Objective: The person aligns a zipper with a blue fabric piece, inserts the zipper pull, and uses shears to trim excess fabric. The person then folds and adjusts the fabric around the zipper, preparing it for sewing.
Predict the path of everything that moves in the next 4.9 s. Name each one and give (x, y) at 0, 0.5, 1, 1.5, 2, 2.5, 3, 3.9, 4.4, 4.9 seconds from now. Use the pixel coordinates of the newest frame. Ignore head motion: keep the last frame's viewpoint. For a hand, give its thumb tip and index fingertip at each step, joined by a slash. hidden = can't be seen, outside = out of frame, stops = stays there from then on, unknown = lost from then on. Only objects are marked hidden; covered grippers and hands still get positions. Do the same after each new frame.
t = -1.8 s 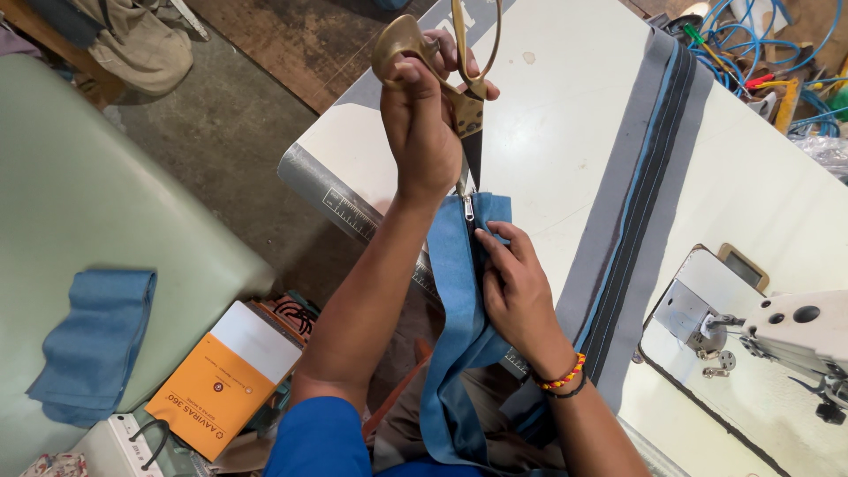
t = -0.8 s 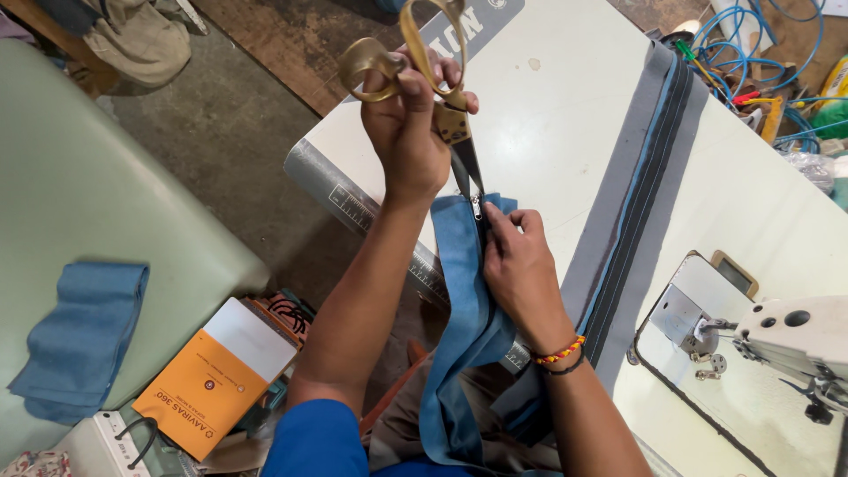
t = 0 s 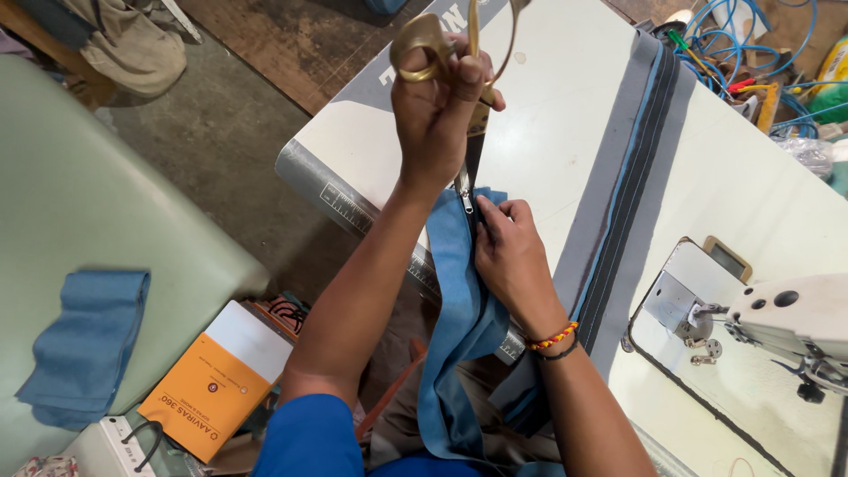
brass-handled tailor's shears: (474, 113) (477, 113) (467, 112) (477, 114) (491, 94) (512, 99) (529, 103) (544, 82) (564, 81) (556, 80)
left hand: (475, 70)/(472, 52) (466, 66)/(478, 53) (448, 69)/(461, 36) (476, 65)/(480, 43) (527, 82)/(532, 59) (553, 95)/(561, 83) (571, 102)/(573, 92) (580, 84)/(581, 63) (595, 88)/(588, 79) (591, 73)/(588, 64)
right hand: (480, 226)/(479, 196) (482, 226)/(480, 197) (482, 225)/(480, 197) (481, 225)/(479, 196) (480, 228)/(480, 198) (464, 228)/(478, 207) (479, 234)/(483, 208) (495, 219)/(489, 204) (492, 216)/(476, 198) (497, 212)/(478, 198)

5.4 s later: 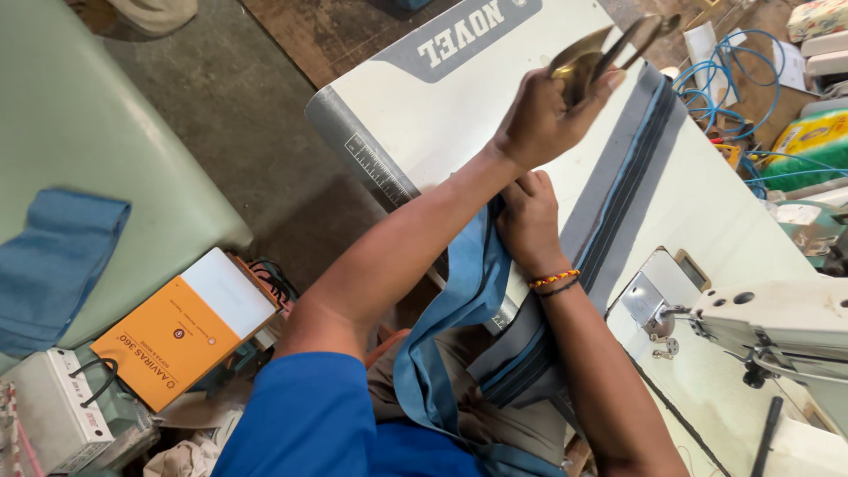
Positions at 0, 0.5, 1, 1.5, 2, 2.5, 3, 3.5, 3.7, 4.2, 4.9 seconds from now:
brass-handled tailor's shears: (590, 72) (547, 57) (541, 123) (581, 403) (695, 413) (707, 369) (723, 373) (749, 402) stops
blue fabric strip with zipper: (457, 305) (445, 305) (444, 306) (427, 339) (394, 334) (424, 357) (495, 465) outside outside outside outside
left hand: (629, 71)/(618, 79) (601, 29)/(597, 34) (576, 70)/(591, 65) (496, 203)/(499, 173) (469, 192)/(462, 162) (462, 207)/(448, 185) (493, 407)/(504, 371) outside outside outside outside
right hand: (509, 199)/(491, 177) (495, 185)/(491, 174) (530, 218)/(554, 182) (570, 460)/(561, 446) (656, 445)/(657, 451) (680, 387)/(708, 391) (691, 400)/(713, 406) outside outside outside outside

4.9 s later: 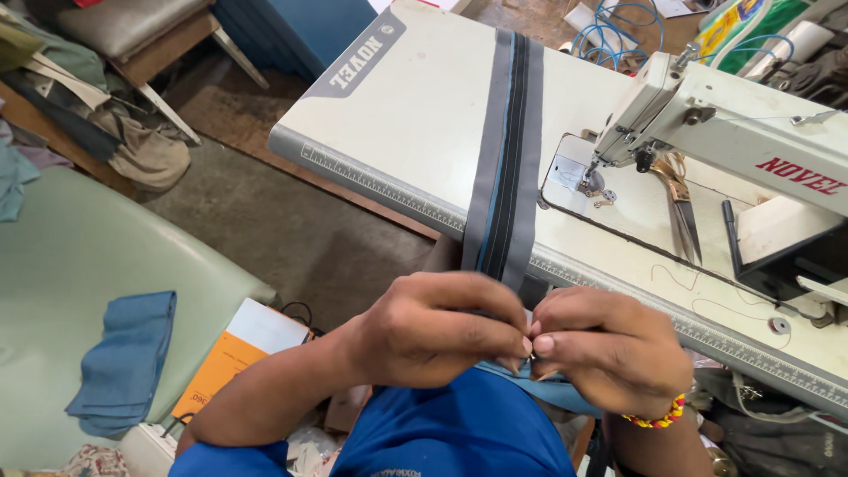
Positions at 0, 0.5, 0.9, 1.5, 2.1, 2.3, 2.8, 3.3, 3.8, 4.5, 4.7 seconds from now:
blue fabric strip with zipper: (543, 384) (504, 358) (479, 354) (478, 360) (503, 386) (496, 377) (450, 329) (464, 329) (456, 327) (445, 315) (445, 312)
left hand: (506, 347)/(519, 345) (486, 328)/(491, 324) (469, 315)/(481, 314) (473, 326)/(483, 320) (484, 362)/(491, 359) (484, 339)/(492, 344) (467, 257)/(463, 246) (458, 304)/(452, 285) (446, 305)/(421, 305) (435, 300)/(401, 310) (429, 301)/(419, 287)
right hand: (530, 357)/(541, 339) (515, 344)/(536, 315) (511, 327)/(525, 306) (504, 321)/(501, 307) (497, 351)/(512, 349) (515, 330)/(513, 334) (462, 316)/(510, 282) (475, 303)/(490, 293) (479, 321)/(473, 310) (467, 315)/(462, 303) (463, 315)/(456, 305)

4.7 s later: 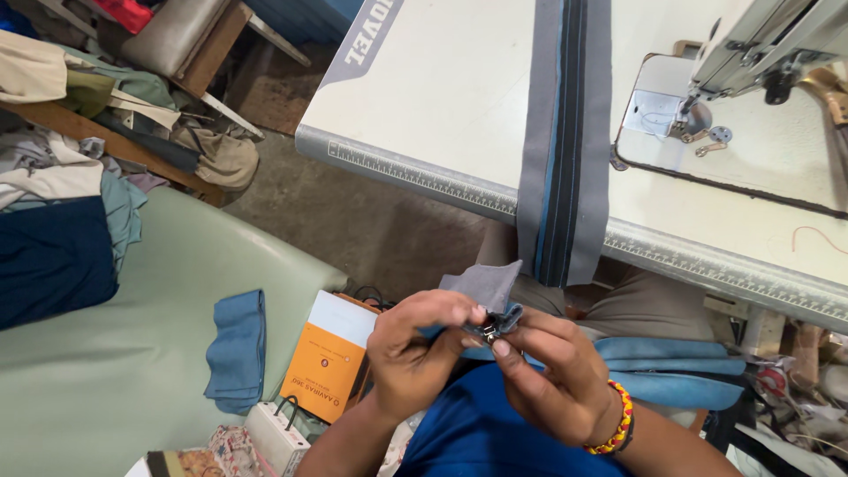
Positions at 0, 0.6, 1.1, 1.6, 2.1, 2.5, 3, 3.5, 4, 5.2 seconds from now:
blue fabric strip with zipper: (497, 329) (488, 321) (485, 310) (492, 322) (500, 333) (519, 332) (536, 346) (542, 345) (538, 338) (537, 336)
left hand: (472, 327)/(455, 316) (458, 324)/(468, 319) (457, 305)/(461, 303) (464, 324)/(462, 324) (480, 349)/(470, 351) (485, 354)/(487, 354) (515, 347)/(507, 309) (528, 345)/(513, 323) (527, 341)/(505, 319) (535, 336)/(515, 331)
right hand: (515, 341)/(501, 338) (500, 340)/(496, 334) (495, 320)/(482, 317) (486, 342)/(481, 342) (495, 364)/(500, 366) (507, 362)/(512, 336) (544, 340)/(543, 330) (557, 332)/(553, 328) (549, 333)/(550, 327) (541, 332)/(546, 327)

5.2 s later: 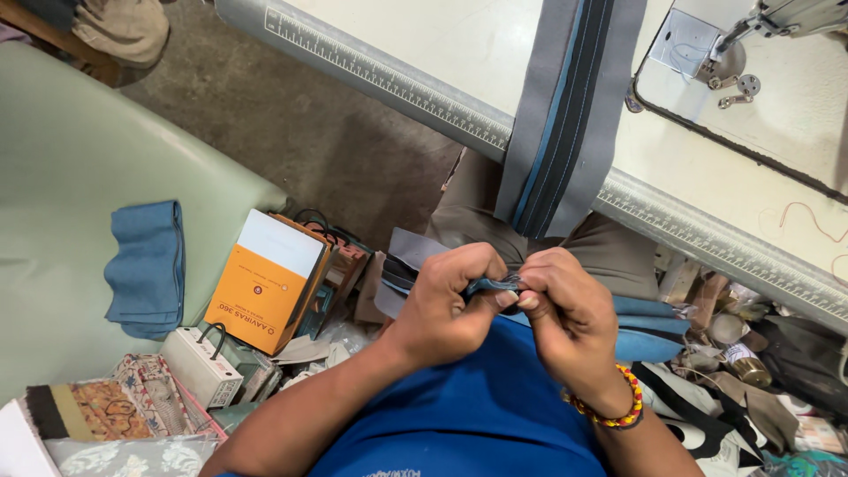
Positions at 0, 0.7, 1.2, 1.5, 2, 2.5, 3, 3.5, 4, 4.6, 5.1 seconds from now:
blue fabric strip with zipper: (510, 294) (504, 297) (513, 300) (508, 296) (509, 297) (512, 297) (512, 298) (529, 302) (529, 296) (601, 229) (597, 318)
left hand: (508, 294)/(487, 287) (497, 256)/(484, 259) (489, 289)/(489, 277) (481, 311)/(502, 288) (479, 338)/(484, 328) (483, 337)/(485, 329) (477, 328)/(486, 324) (490, 307)/(487, 292) (484, 281)/(502, 259) (716, 48)/(765, 25) (448, 254)/(461, 230)
right hand: (515, 290)/(522, 285) (505, 262)/(507, 255) (506, 304)/(517, 266) (510, 312)/(518, 288) (506, 334)/(516, 326) (510, 324)/(519, 321) (510, 320)/(525, 315) (496, 315)/(529, 301) (517, 293)/(514, 280) (559, 247)/(588, 222) (697, 346)/(692, 321)

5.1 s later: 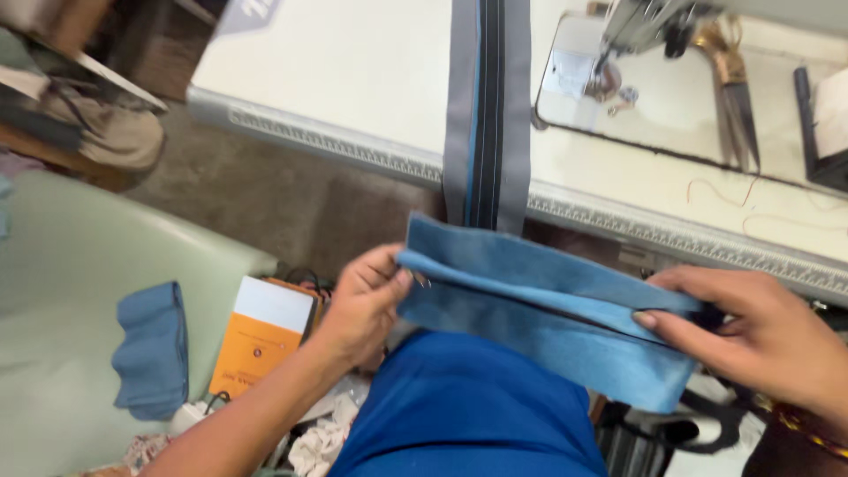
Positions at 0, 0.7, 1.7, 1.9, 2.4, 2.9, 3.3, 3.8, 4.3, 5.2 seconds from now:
blue fabric strip with zipper: (550, 307) (518, 288) (530, 296) (531, 302) stops
left hand: (409, 274)/(417, 252) (428, 294)/(438, 300) (439, 314)/(444, 300) (439, 311)/(443, 301) (437, 321)/(442, 299) (435, 324)/(431, 325) (433, 322)/(428, 323) (427, 321)/(425, 322) (424, 324)/(424, 324) (430, 311)/(433, 308)
right hand: (644, 316)/(639, 296) (545, 299)/(552, 283) (453, 328)/(461, 326) (448, 331)/(457, 327) (455, 326)/(463, 331) (456, 323)/(461, 322) (450, 318)/(456, 320) (445, 326)/(452, 329) (447, 326)/(453, 333) (441, 319)/(454, 327)

